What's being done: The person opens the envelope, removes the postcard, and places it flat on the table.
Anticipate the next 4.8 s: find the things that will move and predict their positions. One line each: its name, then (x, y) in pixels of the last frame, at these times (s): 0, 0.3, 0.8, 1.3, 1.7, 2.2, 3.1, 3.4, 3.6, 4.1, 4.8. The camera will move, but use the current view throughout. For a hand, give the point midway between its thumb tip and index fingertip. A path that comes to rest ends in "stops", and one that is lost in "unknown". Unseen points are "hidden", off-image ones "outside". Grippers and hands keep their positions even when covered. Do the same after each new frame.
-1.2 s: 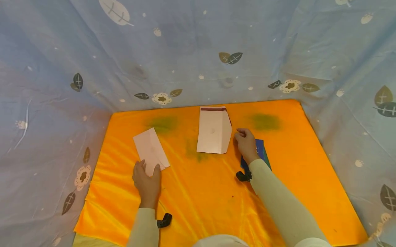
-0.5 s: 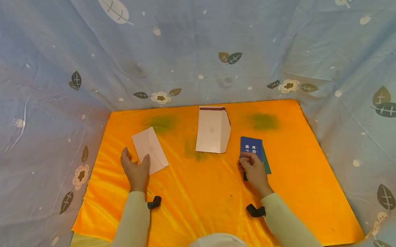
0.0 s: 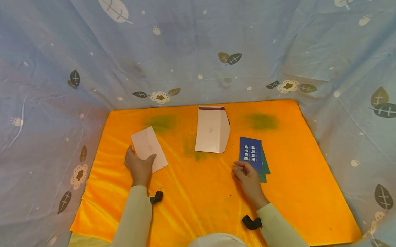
pale pink envelope: (150, 150) (150, 150) (150, 150) (150, 150) (152, 149) (151, 149) (158, 144) (160, 145) (161, 145) (177, 150) (197, 159)
left hand: (143, 150) (144, 150) (144, 151) (146, 152) (147, 151) (146, 151) (146, 149) (149, 151) (150, 152) (164, 156) (185, 163)

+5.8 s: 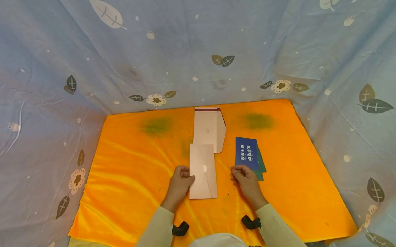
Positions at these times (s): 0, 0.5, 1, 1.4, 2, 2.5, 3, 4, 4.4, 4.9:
left hand: (192, 173) (191, 169) (202, 177) stops
right hand: (233, 171) (234, 171) (233, 171) (231, 171) (218, 175) (209, 180) stops

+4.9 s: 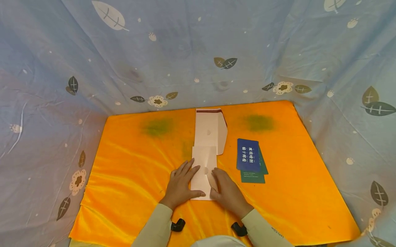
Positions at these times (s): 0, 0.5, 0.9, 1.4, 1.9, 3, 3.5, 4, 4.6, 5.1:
right hand: (213, 181) (213, 181) (216, 180) (222, 178) stops

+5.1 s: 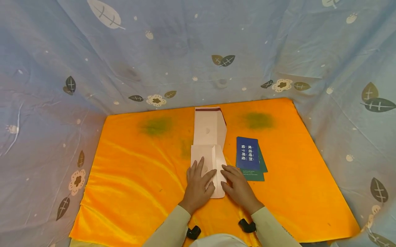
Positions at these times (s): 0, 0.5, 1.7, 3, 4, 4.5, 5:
right hand: (222, 178) (222, 178) (219, 176) (214, 184) (213, 170) (212, 177) (214, 178)

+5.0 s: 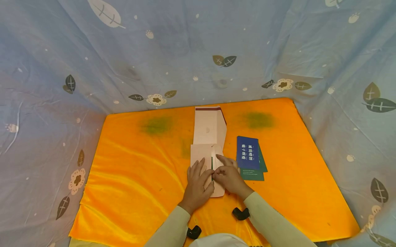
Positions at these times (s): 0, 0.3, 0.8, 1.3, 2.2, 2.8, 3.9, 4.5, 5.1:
green postcard with four lines of white text: (212, 165) (213, 174) (214, 169) (217, 165) (218, 164) (220, 162) (223, 159) (226, 156) (227, 151)
right hand: (214, 178) (217, 176) (222, 170) (226, 165) (229, 162) (232, 160) (235, 156) (239, 153) (241, 150)

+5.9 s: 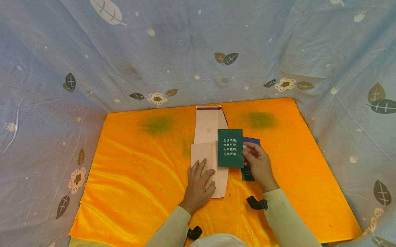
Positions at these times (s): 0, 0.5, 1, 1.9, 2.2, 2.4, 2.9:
green postcard with four lines of white text: (230, 148) (232, 147) (237, 147) (248, 155) (250, 158) stops
right hand: (245, 147) (248, 146) (252, 146) (263, 153) (264, 156) (265, 157) (265, 159)

